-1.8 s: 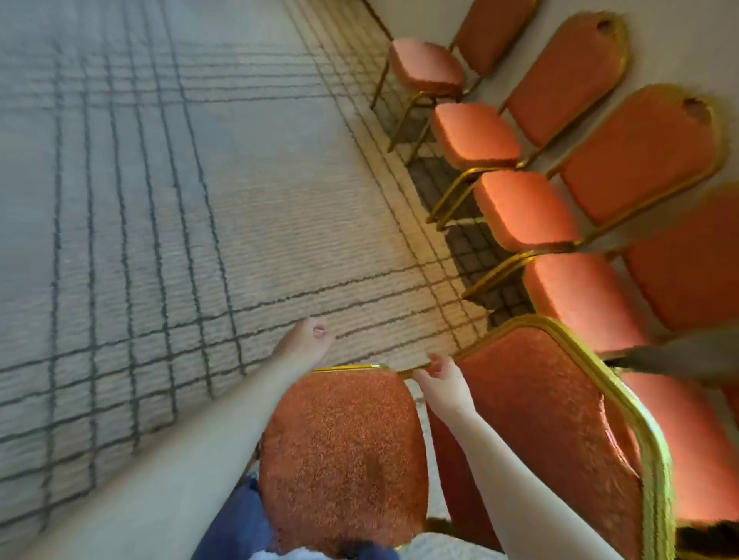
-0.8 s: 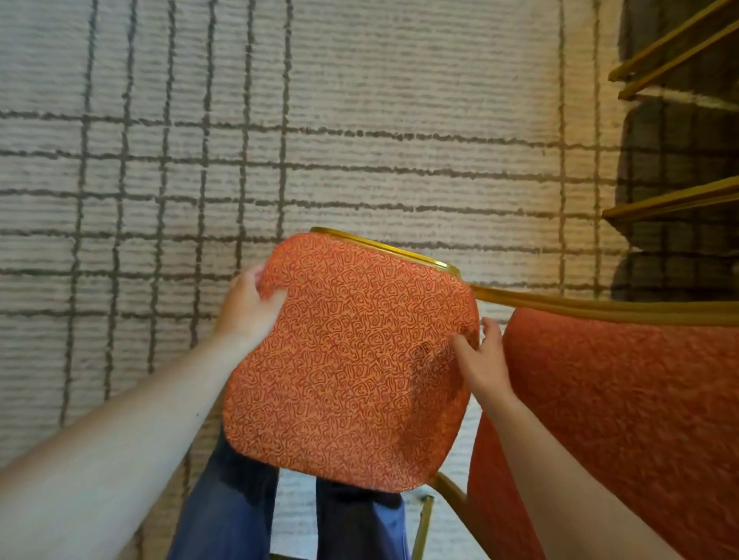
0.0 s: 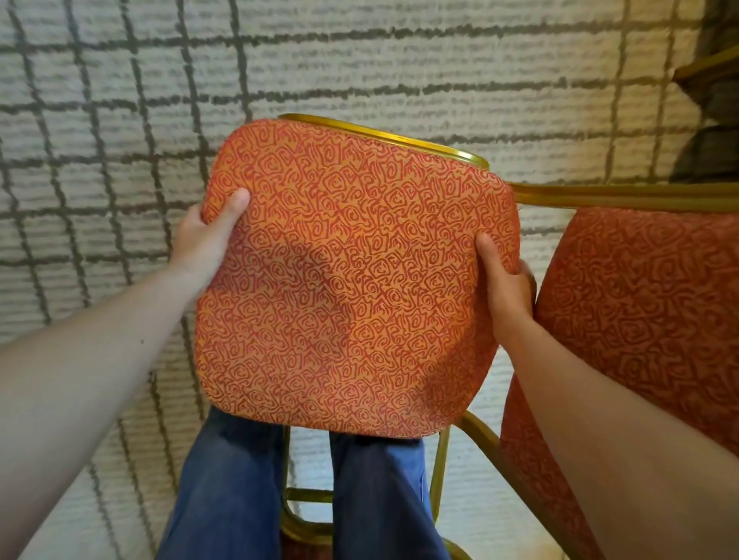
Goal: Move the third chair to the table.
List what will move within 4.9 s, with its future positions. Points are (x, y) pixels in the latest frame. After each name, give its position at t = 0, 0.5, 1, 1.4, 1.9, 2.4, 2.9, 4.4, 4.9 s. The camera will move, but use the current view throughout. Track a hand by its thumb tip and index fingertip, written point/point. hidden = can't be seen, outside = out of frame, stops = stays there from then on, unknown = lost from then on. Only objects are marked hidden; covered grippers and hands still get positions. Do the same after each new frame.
orange banquet chair with gold frame: (387, 283) (386, 281) (383, 301) hidden hidden hidden hidden hidden hidden
left hand: (245, 193)/(238, 205) (240, 184)/(243, 205) (130, 131)/(153, 174) unknown
right hand: (480, 235)/(493, 251) (480, 232)/(478, 253) (548, 188)/(532, 222) unknown

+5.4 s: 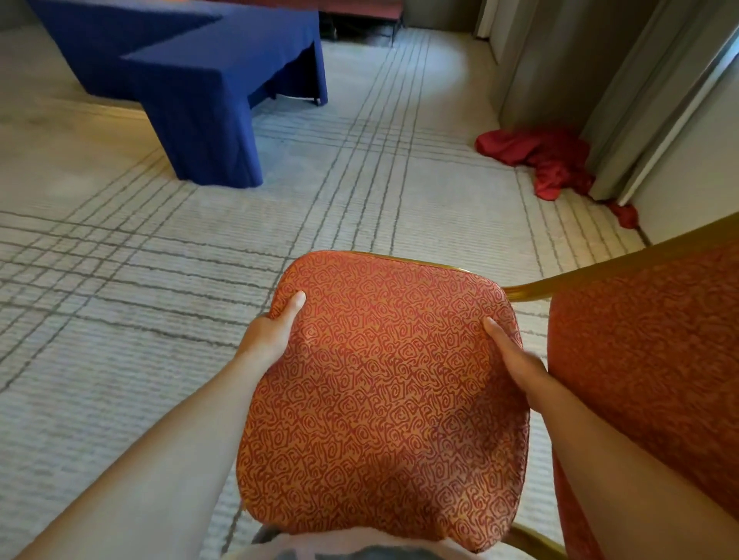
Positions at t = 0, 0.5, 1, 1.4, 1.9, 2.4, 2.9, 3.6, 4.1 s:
orange banquet chair with gold frame: (416, 393) (400, 263) (398, 173) (407, 125) (391, 102) (382, 71) (396, 50) (385, 33) (390, 17)
left hand: (300, 291)/(285, 324) (326, 192)/(314, 225) (342, 114)/(334, 141) (360, 78)/(353, 103) (351, 65)/(345, 87) (346, 36)/(341, 55) (363, 24)/(358, 43) (362, 8)/(357, 22) outside/(364, 10)
right hand: (487, 315)/(495, 341) (450, 215)/(456, 247) (440, 133)/(447, 162) (440, 91)/(445, 122) (421, 77)/(425, 103) (409, 47)/(414, 68) (415, 24)/(420, 48) (405, 19)/(408, 33) (407, 4)/(410, 13)

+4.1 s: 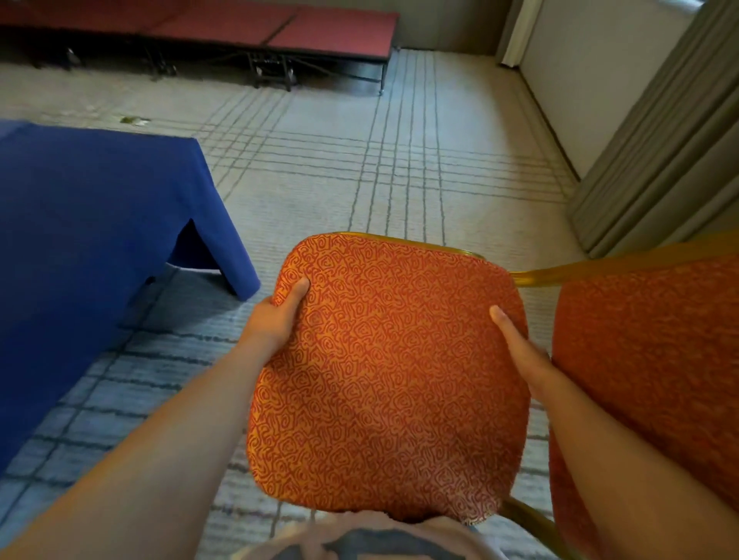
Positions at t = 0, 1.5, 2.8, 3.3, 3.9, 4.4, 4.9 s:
orange banquet chair with gold frame: (416, 375) (316, 126) (146, 66) (79, 62) (37, 93) (52, 137) (74, 164)
left hand: (305, 272)/(297, 300) (247, 54)/(245, 80) (65, 18)/(71, 38) outside/(3, 47) outside outside outside/(9, 175)
right hand: (492, 307)/(495, 313) (334, 58)/(349, 91) (140, 16)/(155, 39) (62, 18)/(82, 39) (11, 50)/(30, 65) (25, 100)/(43, 111) (40, 128)/(65, 141)

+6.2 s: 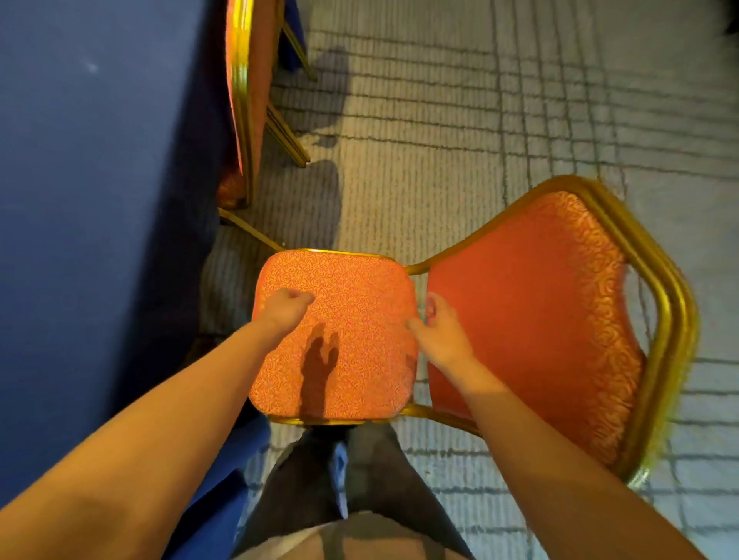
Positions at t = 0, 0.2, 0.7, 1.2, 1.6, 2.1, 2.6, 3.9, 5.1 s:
orange banquet chair with gold frame: (358, 337) (358, 337) (358, 337) (358, 337) (358, 337) (358, 337) (357, 325) (306, 315) (223, 274)
left hand: (312, 293)/(312, 301) (339, 289)/(339, 301) (433, 304)/(440, 322) (431, 318)/(419, 319) (405, 321)/(401, 327) (458, 379)/(475, 381) (469, 392)/(467, 405) (379, 394)/(381, 421) (143, 355)/(156, 380)
right hand: (403, 319)/(413, 301) (433, 306)/(446, 283) (538, 300)/(532, 251) (523, 284)/(500, 243) (474, 267)/(453, 243) (467, 262)/(453, 255) (469, 260)/(470, 255) (387, 244)/(394, 235) (182, 215)/(202, 212)

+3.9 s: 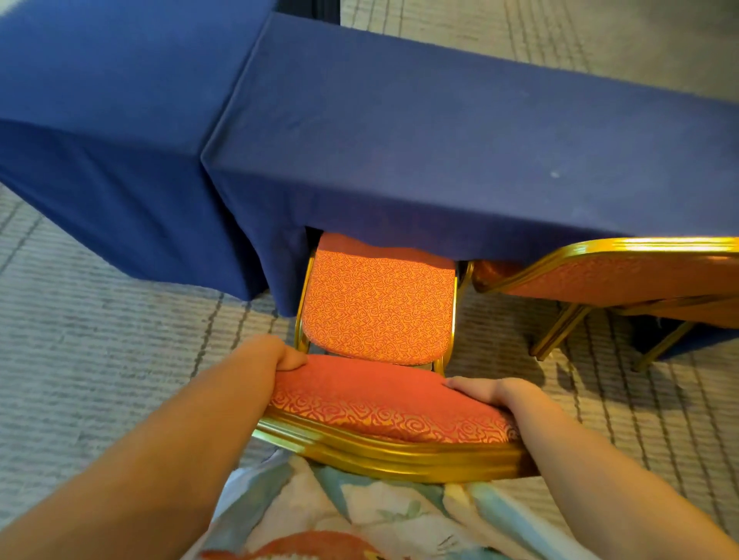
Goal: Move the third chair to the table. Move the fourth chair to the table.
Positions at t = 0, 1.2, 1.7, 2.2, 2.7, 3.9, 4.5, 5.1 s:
orange banquet chair with gold frame: (379, 323) (413, 258) (401, 223) (372, 243) (372, 243) hidden hidden hidden
left hand: (308, 358)/(283, 366) (357, 204)/(340, 214) (348, 171)/(344, 182) (194, 204)/(190, 194) outside outside outside outside
right hand: (446, 377)/(456, 395) (454, 223)/(460, 239) (415, 179)/(426, 197) (285, 162)/(284, 145) outside outside outside outside

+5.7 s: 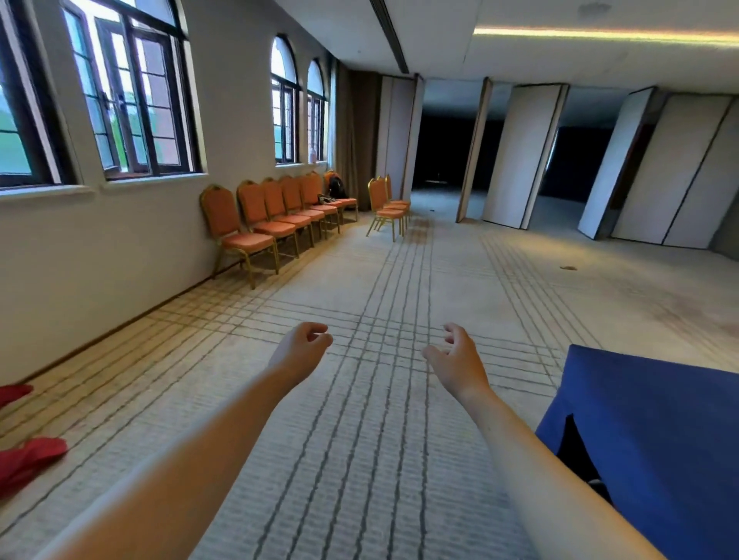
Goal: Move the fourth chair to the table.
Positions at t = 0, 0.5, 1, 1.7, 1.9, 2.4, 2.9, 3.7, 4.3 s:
left hand: (329, 333)/(327, 326) (340, 249)/(338, 249) (350, 221)/(349, 221) (368, 197)/(367, 198) (369, 189)/(368, 190) (374, 184)/(374, 185) (377, 180)/(376, 180) stops
right hand: (423, 341)/(444, 321) (398, 255)/(411, 246) (390, 226)/(401, 221) (394, 202)/(401, 199) (393, 194)/(399, 192) (392, 189)/(398, 187) (393, 184)/(398, 182) (392, 180)/(396, 180) (392, 177)/(396, 177)

